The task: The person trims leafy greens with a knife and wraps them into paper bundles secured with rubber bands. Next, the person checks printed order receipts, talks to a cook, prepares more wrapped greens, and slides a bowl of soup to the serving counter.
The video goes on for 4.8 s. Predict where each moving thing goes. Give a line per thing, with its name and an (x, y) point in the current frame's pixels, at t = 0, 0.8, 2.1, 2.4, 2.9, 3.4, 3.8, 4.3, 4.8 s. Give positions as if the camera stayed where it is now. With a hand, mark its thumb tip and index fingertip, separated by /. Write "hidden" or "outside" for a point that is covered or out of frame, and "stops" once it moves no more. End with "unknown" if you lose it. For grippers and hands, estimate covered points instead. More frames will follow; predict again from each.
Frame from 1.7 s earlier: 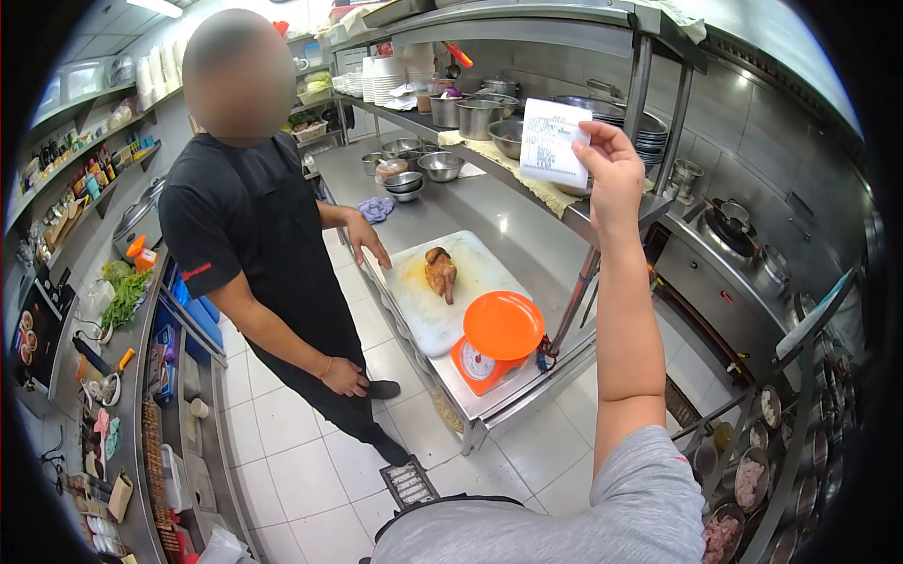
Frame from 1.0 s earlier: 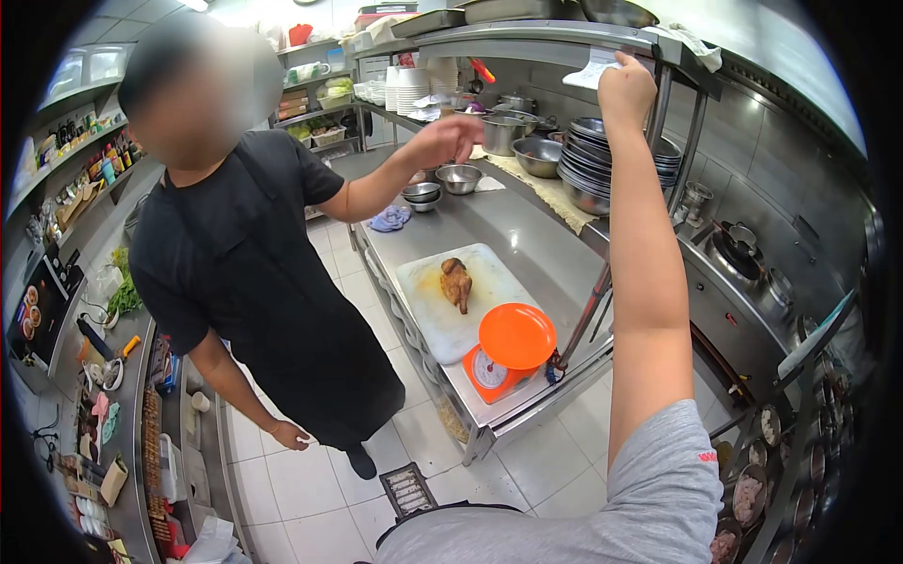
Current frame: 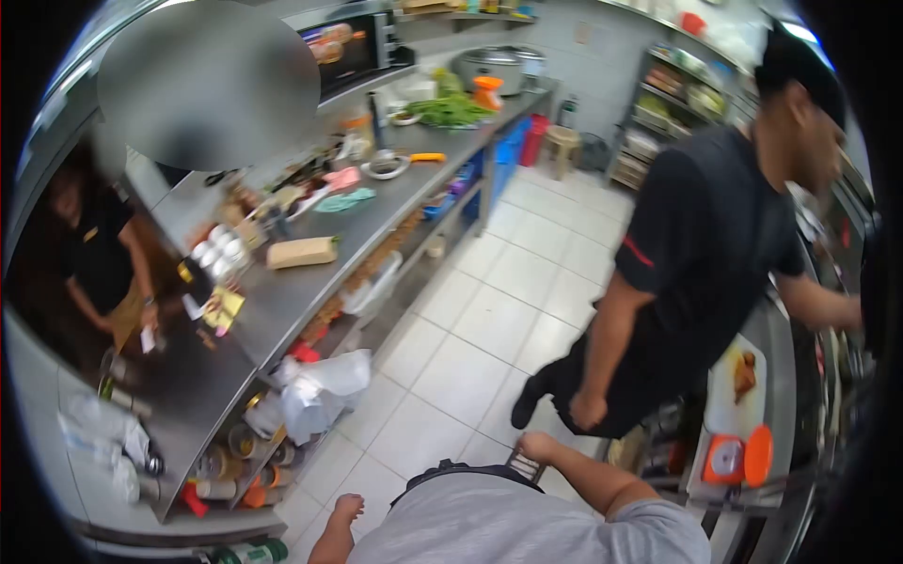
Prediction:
large bunch of leafy greens: hidden hidden hidden hidden hidden hidden (456, 104) (451, 94) (452, 76)
left hand: (362, 499)/(364, 500) (377, 244)/(373, 238) (463, 109)/(455, 106) (466, 92)/(450, 84) (461, 101)/(454, 94) (465, 102)/(455, 97) (465, 108)/(459, 101) (457, 92)/(450, 90) (459, 69)/(452, 66)
right hand: (524, 452)/(518, 448) (486, 291)/(482, 289) (497, 138)/(495, 140) (504, 128)/(502, 130) (507, 110)/(505, 112) stops

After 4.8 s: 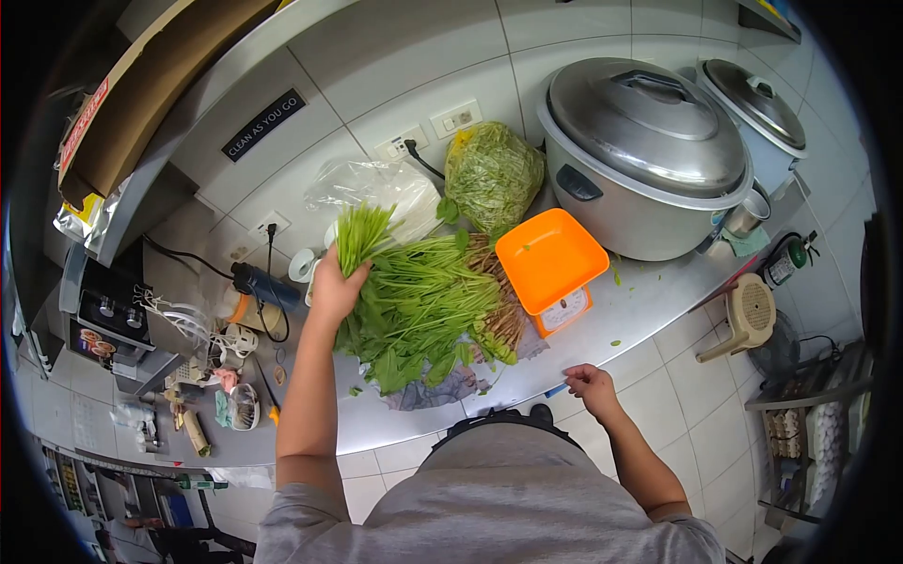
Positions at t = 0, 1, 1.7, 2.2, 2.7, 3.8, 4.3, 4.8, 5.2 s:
knife with orange handle: (271, 403) (271, 403) (271, 403) (272, 409) (322, 416) (457, 365) (447, 355) (470, 386) (494, 413)
large bunch of leafy greens: (358, 271) (544, 251) (516, 252) stops
small bunch of leafy greens: hidden hidden hidden hidden hidden (406, 304) (384, 300) (417, 208) (536, 226)
left hand: (367, 263)/(355, 242) (560, 286)/(582, 222) (410, 396)/(407, 383) (291, 430)/(279, 427) (303, 459)/(316, 449) (422, 302)/(418, 293) (402, 295)/(397, 292) (468, 225)/(476, 209) (609, 265)/(614, 227)
right hand: (569, 382)/(567, 374) (614, 350)/(612, 339) (531, 386)/(528, 377) (379, 422)/(377, 414) (329, 434)/(333, 428) (468, 413)/(475, 375) (455, 395)/(460, 355) (486, 440)/(491, 402) (503, 452)/(506, 413)

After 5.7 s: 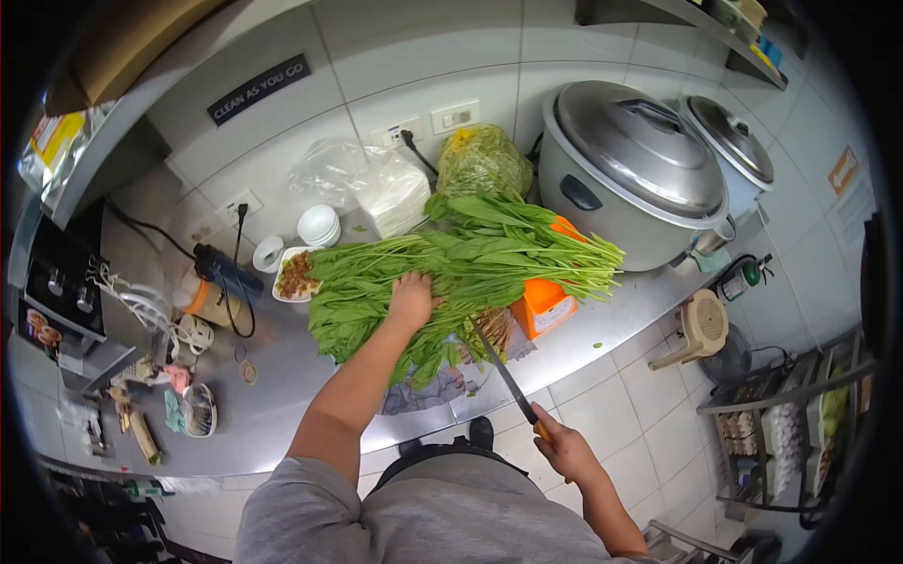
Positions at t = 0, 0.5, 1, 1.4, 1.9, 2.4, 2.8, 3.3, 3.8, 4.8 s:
knife with orange handle: (514, 388) (481, 389) (472, 396) (473, 378) (448, 366) (450, 354) (504, 397) (542, 385) (542, 397) (457, 401)
small bunch of leafy greens: hidden (372, 259) (394, 258) (378, 295) (382, 320) (357, 294) (542, 232) (538, 240) (530, 234) (530, 234)
left hand: (437, 297)/(430, 278) (402, 246)/(400, 238) (436, 258)/(421, 240) (404, 288)/(405, 277) (425, 316)/(415, 307) (419, 278)/(404, 267) (620, 266)/(615, 242) (595, 284)/(608, 236) (397, 236)/(397, 231) (413, 261)/(401, 241)
right hand: (539, 444)/(538, 405) (522, 451)/(523, 411) (514, 461)/(517, 423) (517, 447)/(516, 407) (482, 426)/(485, 386) (479, 412)/(482, 370) (508, 440)/(502, 402) (541, 440)/(540, 401) (560, 457)/(562, 418) (511, 467)/(511, 427)

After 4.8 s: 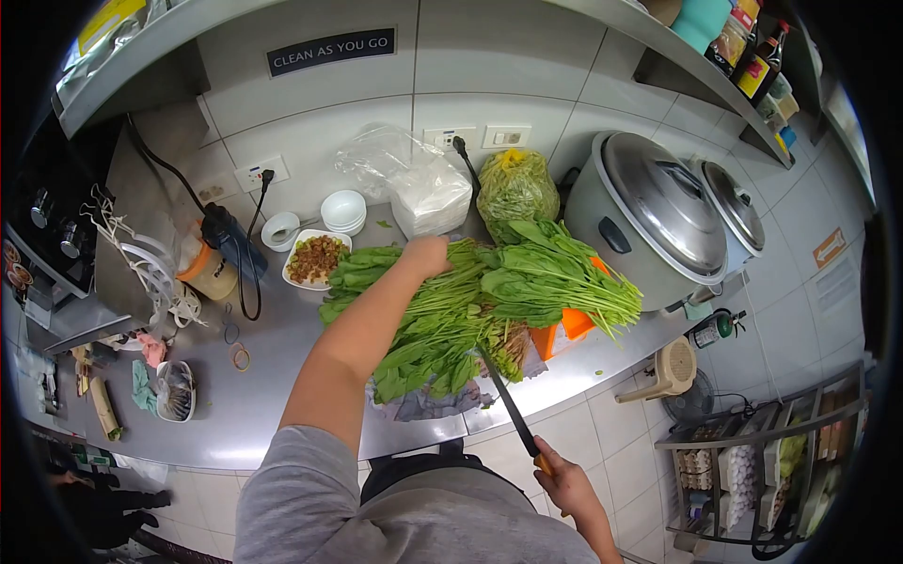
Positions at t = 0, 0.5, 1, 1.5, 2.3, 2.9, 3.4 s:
knife with orange handle: (514, 413) (524, 412) (532, 381) (543, 397) (535, 428) (522, 437) (521, 431)
bunch of leafy greens with roots: (406, 268) (404, 274) (398, 315) (389, 307) (417, 342) (402, 357) (402, 357)
left hand: (451, 269)/(440, 247) (449, 289)/(437, 262) (425, 333)/(418, 307) (409, 321)/(394, 299) (452, 359)/(456, 336) (459, 387)/(463, 368) (462, 379)/(460, 374)
right hand: (538, 476)/(541, 440) (539, 467)/(541, 431) (543, 429)/(538, 402) (555, 442)/(554, 419) (540, 471)/(545, 446) (532, 484)/(537, 458) (532, 485)/(540, 456)

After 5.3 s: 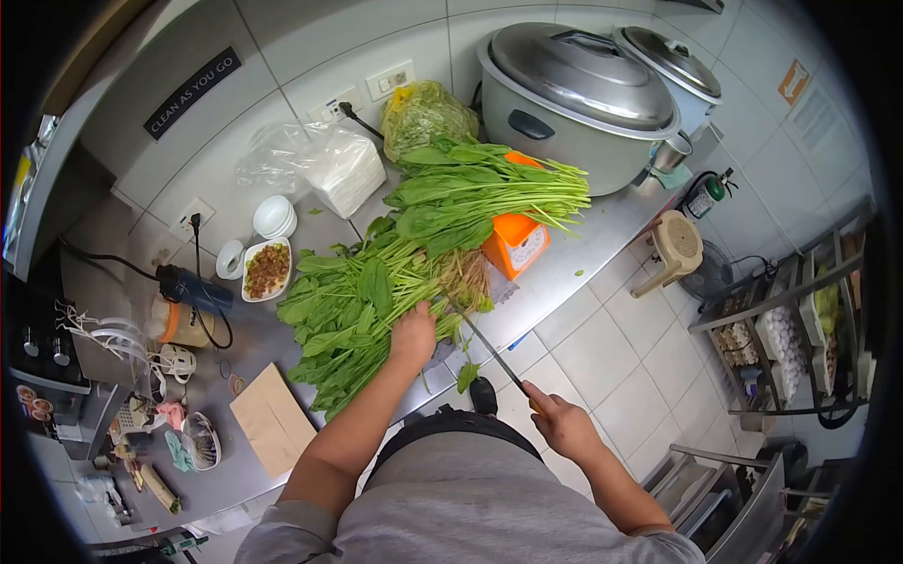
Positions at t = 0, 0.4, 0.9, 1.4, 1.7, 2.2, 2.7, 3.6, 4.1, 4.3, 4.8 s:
knife with orange handle: (501, 361) (499, 363) (483, 343) (493, 346) (502, 350) (506, 348) (476, 335) (491, 346) (412, 272) (388, 249) (433, 274)
slim bunch of leafy greens: (387, 343) (389, 344) (393, 342) (305, 295) (190, 252) (360, 308) (376, 317) (417, 162) (288, 259) (291, 308) (359, 197)
left hand: (435, 320)/(426, 313) (432, 314)/(424, 312) (445, 312)/(437, 305) (269, 209)/(286, 210) (75, 221)/(98, 177) (403, 294)/(408, 272) (415, 291)/(412, 285) (524, 134)/(516, 115) (359, 205)/(347, 190) (346, 258)/(333, 241) (484, 164)/(479, 141)
right hand: (536, 420)/(528, 383) (532, 420)/(521, 382) (512, 398)/(501, 358) (526, 398)/(512, 367) (535, 397)/(522, 365) (543, 401)/(535, 361) (506, 396)/(498, 355) (543, 393)/(535, 353) (467, 308)/(441, 284) (412, 274)/(409, 232) (420, 296)/(418, 260)

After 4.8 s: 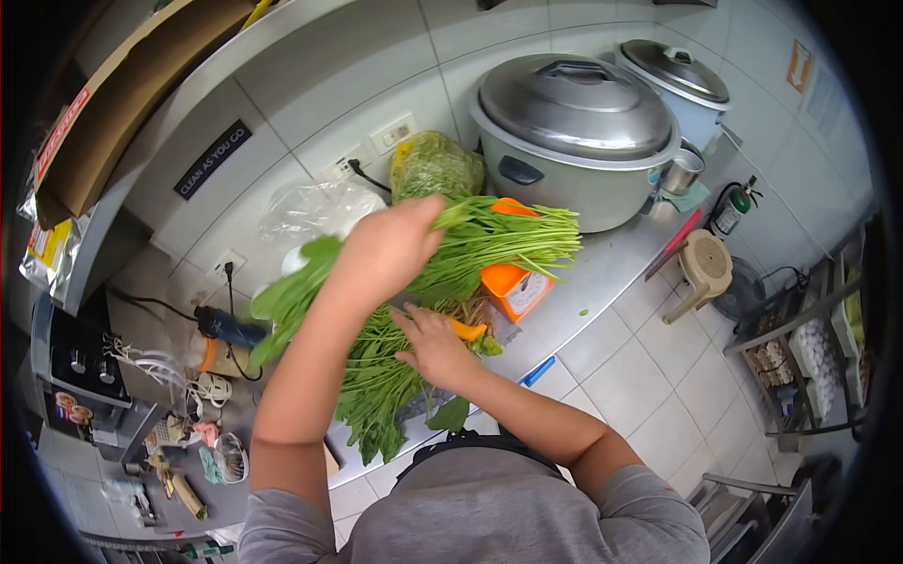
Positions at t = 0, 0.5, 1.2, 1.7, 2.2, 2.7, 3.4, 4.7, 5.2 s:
slim bunch of leafy greens: (353, 259) (474, 221) (463, 228) stops
stack of brown paper sheets: (330, 460) (330, 460) (330, 460) (252, 459) (244, 467) (238, 482) hidden hidden hidden
single brown paper sheet: hidden hidden hidden (282, 448) (280, 457) (243, 474) (249, 500) (232, 484) (275, 456)
left hand: (435, 235)/(431, 213) (551, 241)/(549, 187) (310, 413)/(306, 397) (304, 480)/(295, 464) (271, 476)/(279, 478) (239, 495)/(245, 486) (234, 510)/(237, 506) (221, 470)/(237, 471) (240, 433)/(236, 420)
right hand: (407, 345)/(404, 314) (527, 379)/(524, 356) (472, 392)/(462, 371) (312, 455)/(313, 436) (291, 432)/(298, 438) (290, 451)/(289, 443) (43, 417)/(43, 394) (256, 527)/(225, 497) (333, 461)/(333, 461)

